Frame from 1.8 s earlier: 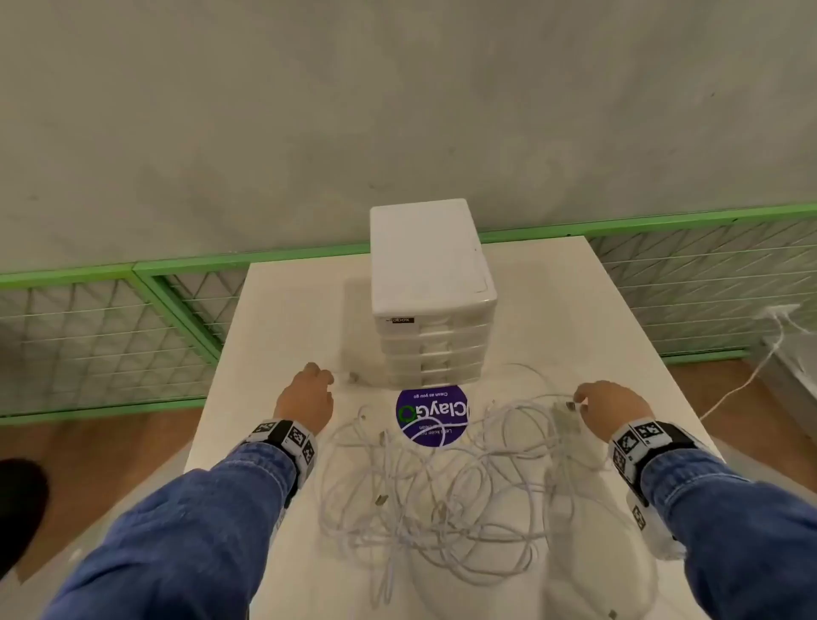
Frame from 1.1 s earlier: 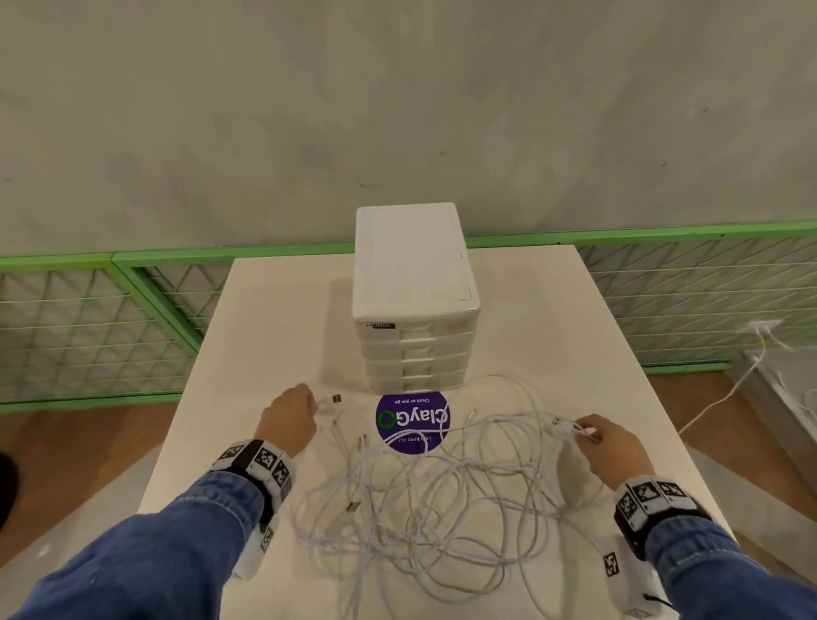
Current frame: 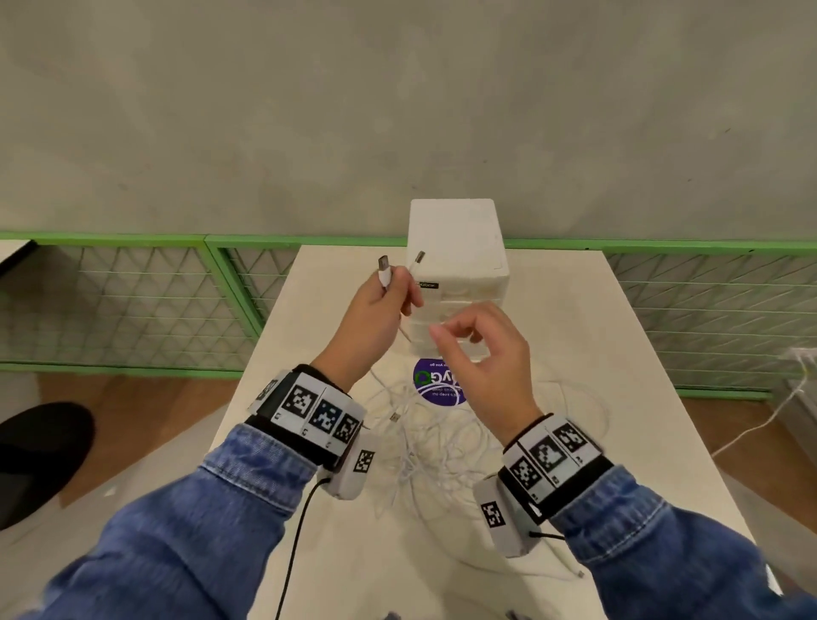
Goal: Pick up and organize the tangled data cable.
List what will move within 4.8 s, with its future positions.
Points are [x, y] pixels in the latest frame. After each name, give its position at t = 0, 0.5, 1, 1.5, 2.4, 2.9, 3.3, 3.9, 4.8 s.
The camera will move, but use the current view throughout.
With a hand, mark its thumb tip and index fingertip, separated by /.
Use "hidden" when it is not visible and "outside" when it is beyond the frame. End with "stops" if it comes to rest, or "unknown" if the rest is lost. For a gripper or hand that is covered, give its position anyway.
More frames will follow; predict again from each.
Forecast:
bunch of white data cables: [440, 454] [434, 439] [464, 422] [464, 413] [465, 452] [444, 448] [420, 443] [419, 444] [437, 408]
left hand: [402, 266]/[419, 297] [398, 282]/[410, 294] [452, 307]/[461, 335] [438, 285]/[451, 316] [414, 359]/[394, 396] [376, 379]/[359, 413] [372, 384]/[348, 406] [385, 380]/[363, 399] [414, 291]/[419, 301]
right hand: [434, 326]/[441, 338] [408, 432]/[405, 429] [457, 324]/[454, 323] [474, 389]/[477, 348] [525, 458]/[513, 449] [477, 428]/[470, 430] [425, 401]/[407, 399] [411, 395]/[431, 409] [419, 331]/[416, 324]

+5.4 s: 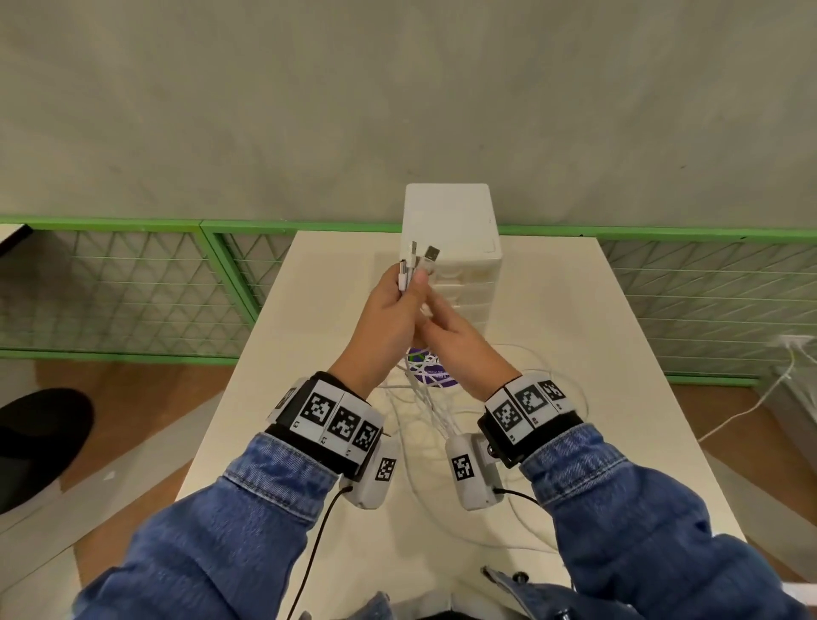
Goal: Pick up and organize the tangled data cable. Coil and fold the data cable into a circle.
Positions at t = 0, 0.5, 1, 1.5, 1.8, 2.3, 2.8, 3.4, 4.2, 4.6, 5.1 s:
bunch of white data cables: [428, 403] [429, 401] [445, 417] [456, 425] [463, 433] [474, 427] [466, 408] [487, 387] [449, 398] [483, 395] [483, 364]
left hand: [420, 268]/[432, 275] [418, 283]/[389, 232] [439, 302]/[439, 280] [430, 317]/[419, 294] [470, 319]/[472, 356] [481, 270]/[452, 316] [400, 157]/[391, 217] [470, 240]/[468, 294] [403, 198]/[420, 219] [471, 277]/[448, 333] [427, 186]/[408, 237]
right hand: [404, 308]/[401, 279] [417, 309]/[410, 344] [451, 317]/[429, 347] [456, 348]/[459, 383] [456, 342]/[448, 363] [445, 379]/[457, 374] [526, 387]/[519, 356] [513, 226]/[505, 212] [419, 341]/[411, 349] [465, 300]/[474, 309] [478, 339]/[479, 339]

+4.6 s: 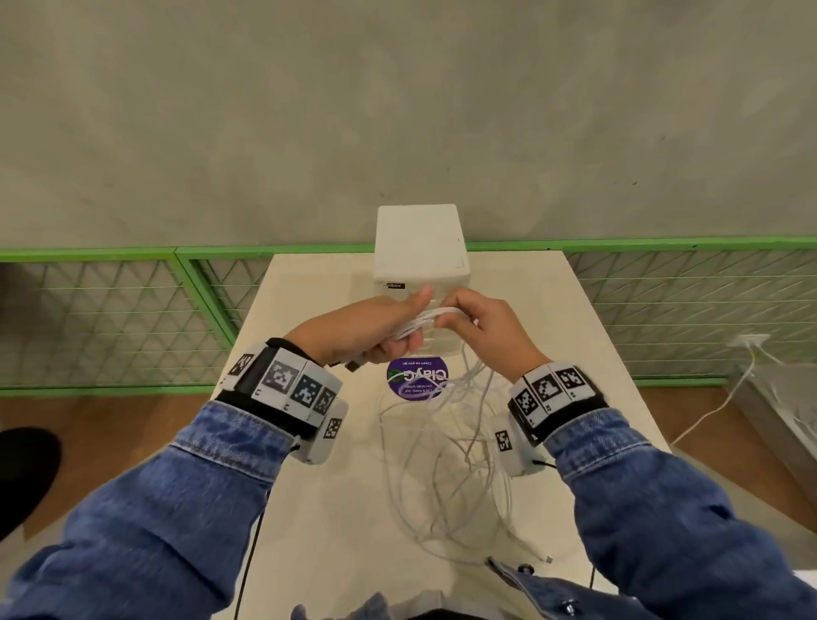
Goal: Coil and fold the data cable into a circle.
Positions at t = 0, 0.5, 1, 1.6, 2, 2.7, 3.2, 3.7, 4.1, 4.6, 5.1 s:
bunch of white data cables: [453, 403] [453, 373] [474, 386] [427, 344] [414, 352] [436, 322] [434, 341] [434, 369] [462, 380] [409, 304] [399, 315]
left hand: [435, 292]/[416, 345] [389, 209]/[373, 257] [415, 271]/[394, 312] [377, 191]/[405, 225] [382, 260]/[380, 282] [353, 203]/[333, 236] [407, 239]/[376, 267] [405, 270]/[372, 294] [428, 297]/[398, 341] [391, 202]/[417, 249] [398, 239]/[393, 270]
right hand: [433, 314]/[441, 321] [450, 351]/[451, 351] [448, 285]/[439, 279] [417, 344]/[416, 363] [417, 345]/[406, 356] [456, 366]/[453, 366] [442, 326]/[436, 309] [485, 314]/[491, 290] [451, 273]/[433, 271] [427, 296]/[410, 306] [414, 335]/[400, 339]

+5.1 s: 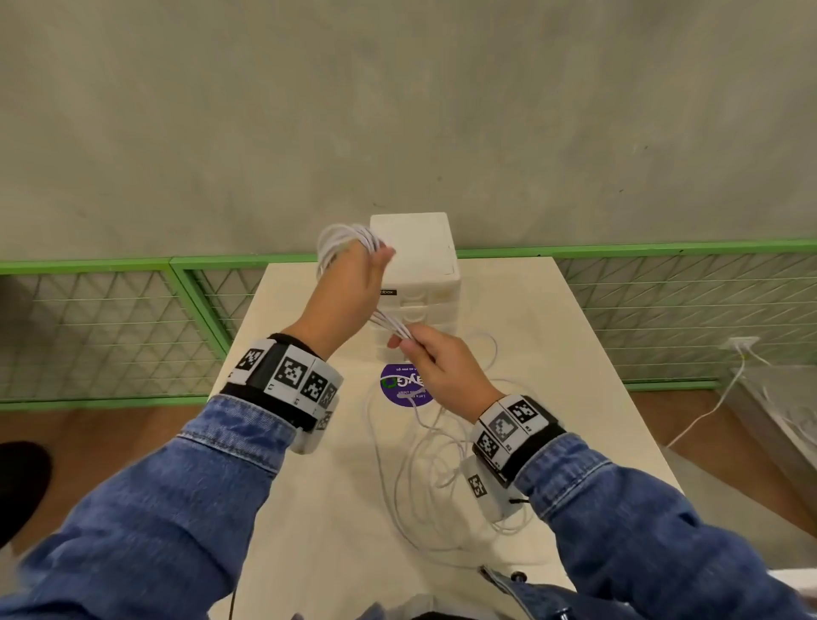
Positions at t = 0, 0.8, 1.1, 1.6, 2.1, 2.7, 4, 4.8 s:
bunch of white data cables: [389, 320] [429, 296] [425, 332] [406, 326] [389, 299] [394, 338] [406, 335] [363, 295]
left hand: [386, 245]/[383, 276] [398, 259]/[370, 289] [416, 274]/[381, 304] [423, 271]/[404, 321] [345, 197]/[378, 240] [408, 303]/[384, 344] [413, 344]/[368, 360] [322, 225]/[355, 237]
right hand: [403, 339]/[390, 343] [478, 343]/[477, 354] [463, 301]/[453, 261] [426, 282]/[407, 273] [389, 336]/[391, 363] [411, 356]/[395, 352] [483, 288]/[465, 281] [383, 400]/[371, 385]

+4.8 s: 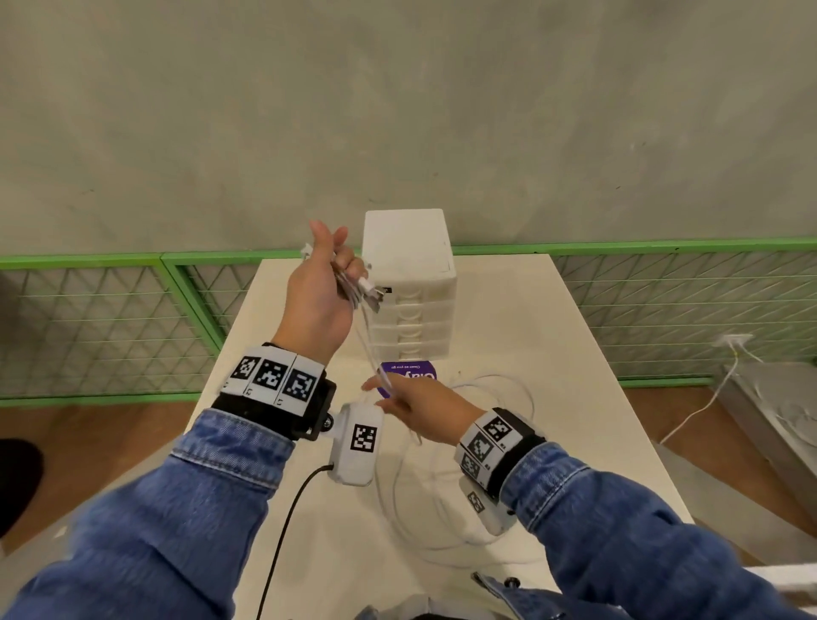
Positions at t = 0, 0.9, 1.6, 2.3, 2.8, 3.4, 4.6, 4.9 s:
bunch of white data cables: [357, 294] [402, 361] [400, 355] [411, 339] [439, 345] [384, 266] [405, 331] [415, 321]
left hand: [315, 221]/[349, 235] [438, 378]/[413, 383] [417, 382]/[408, 380] [436, 342]/[423, 356] [460, 347]/[433, 371] [359, 214]/[367, 249] [418, 289]/[420, 336] [427, 294]/[419, 327]
right hand: [377, 401]/[366, 384] [411, 399]/[386, 327] [408, 373]/[399, 348] [429, 341]/[422, 321] [473, 262]/[467, 261] [462, 306]/[463, 301] [415, 309]/[431, 297] [437, 299]/[425, 276]

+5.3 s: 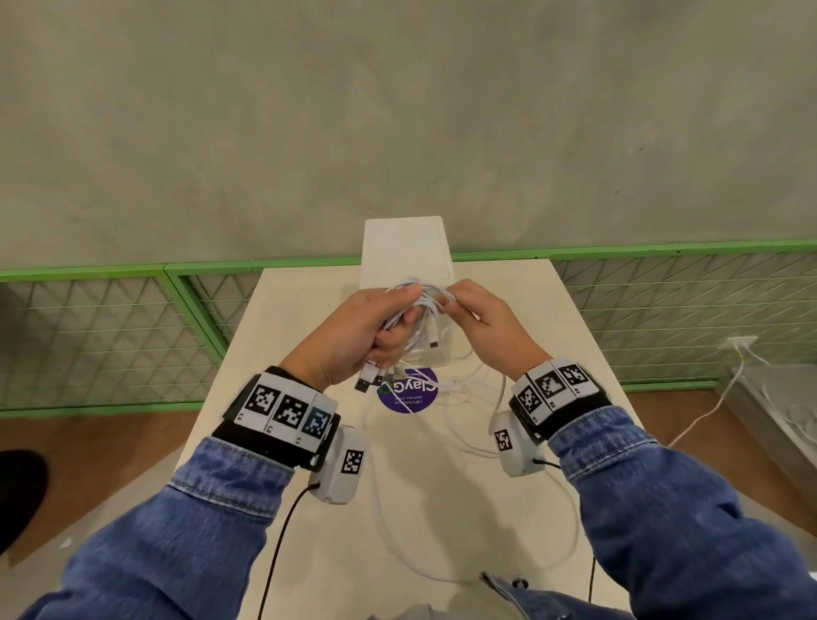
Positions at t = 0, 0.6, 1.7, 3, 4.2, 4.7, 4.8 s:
bunch of white data cables: [415, 320] [413, 308] [410, 345] [373, 298] [358, 267] [405, 345] [399, 338]
left hand: [421, 287]/[409, 323] [405, 260]/[409, 302] [443, 354]/[421, 360] [392, 290]/[370, 311] [349, 218]/[366, 244] [435, 356]/[404, 363] [423, 344]/[396, 358]
right hand: [442, 302]/[426, 303] [413, 336]/[402, 342] [436, 347]/[427, 339] [472, 313]/[476, 301] [400, 387]/[396, 394] [427, 339]/[435, 337] [454, 330]/[459, 329]

